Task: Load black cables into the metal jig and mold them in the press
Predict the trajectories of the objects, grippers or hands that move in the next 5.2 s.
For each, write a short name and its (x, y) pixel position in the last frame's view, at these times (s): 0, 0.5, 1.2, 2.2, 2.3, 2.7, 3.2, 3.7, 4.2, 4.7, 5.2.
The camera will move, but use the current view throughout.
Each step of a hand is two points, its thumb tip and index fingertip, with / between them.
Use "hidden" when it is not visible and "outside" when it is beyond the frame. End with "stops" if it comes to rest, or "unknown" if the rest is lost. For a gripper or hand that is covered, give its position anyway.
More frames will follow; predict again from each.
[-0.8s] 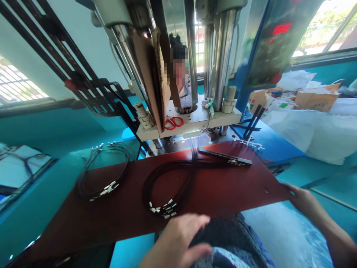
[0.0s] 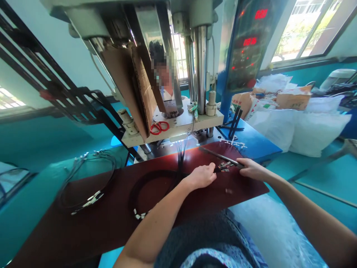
slotted metal jig bar: (222, 157) (240, 151) (218, 145) (222, 151) (222, 151) (214, 150) (218, 154) (215, 154) stops
bundle of black cables: (153, 176) (155, 176) (146, 177) (157, 170) (158, 170) (156, 170) (155, 170) (154, 169) stops
left hand: (214, 173)/(214, 172) (219, 183)/(218, 182) (228, 175)/(223, 180) (224, 179)/(221, 180) (223, 177)/(219, 181) (222, 176)/(218, 180) (222, 171)/(220, 174) (217, 162)/(214, 167) (218, 167)/(214, 172) (213, 160)/(211, 163) (213, 160)/(212, 165)
right hand: (242, 171)/(237, 169) (240, 176)/(241, 174) (220, 168)/(219, 164) (230, 168)/(224, 176) (229, 169)/(224, 177) (223, 169)/(220, 176) (226, 170)/(221, 163) (224, 169)/(220, 163) (225, 170)/(221, 163) (224, 170)/(220, 163) (222, 169)/(219, 164)

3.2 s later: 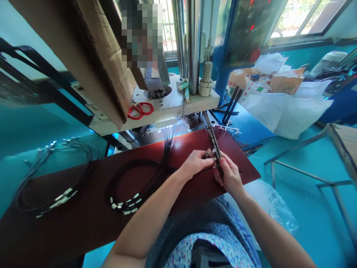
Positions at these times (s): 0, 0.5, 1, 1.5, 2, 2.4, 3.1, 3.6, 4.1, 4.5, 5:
slotted metal jig bar: (214, 144) (211, 144) (212, 145) (211, 145) (209, 145) (206, 145) (204, 146) (208, 145) stops
left hand: (216, 161)/(214, 163) (211, 151)/(208, 156) (211, 156)/(207, 161) (207, 148)/(204, 151) (207, 148)/(205, 154) (204, 146)/(202, 150) (202, 144)/(197, 148) (195, 137)/(196, 139) (202, 140)/(203, 145) (200, 138)/(197, 145) (193, 131)/(195, 136)
right hand: (221, 158)/(214, 151) (219, 158)/(214, 151) (219, 159)/(214, 150) (218, 159)/(214, 151) (216, 158)/(212, 151) (213, 159)/(210, 152) (210, 161)/(210, 149) (215, 159)/(215, 148) stops

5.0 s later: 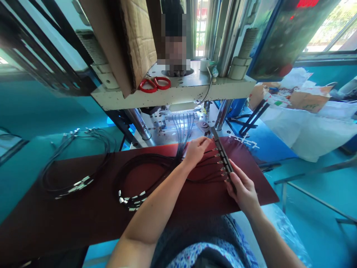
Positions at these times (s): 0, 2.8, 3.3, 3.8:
slotted metal jig bar: (223, 158) (218, 167) stops
slotted metal jig bar: hidden hidden (192, 119) (231, 137)
bundle of black cables: (173, 167) (168, 156) (183, 172) (206, 219)
left hand: (212, 140)/(212, 145) (182, 127)/(183, 126) (199, 140)/(202, 140) (221, 216)/(223, 224)

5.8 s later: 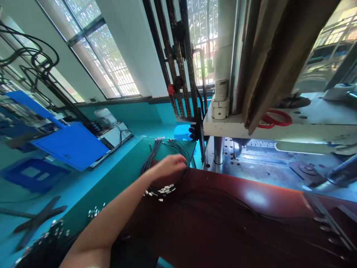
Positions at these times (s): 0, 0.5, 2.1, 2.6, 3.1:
slotted metal jig bar: (331, 225) outside hidden hidden hidden
bundle of black cables: (218, 197) (216, 199) (231, 190) (230, 192) (229, 194)
left hand: (185, 165)/(185, 163) (218, 226)/(216, 191) (268, 183)/(262, 189) (257, 162)/(251, 159) (252, 159)/(262, 156)

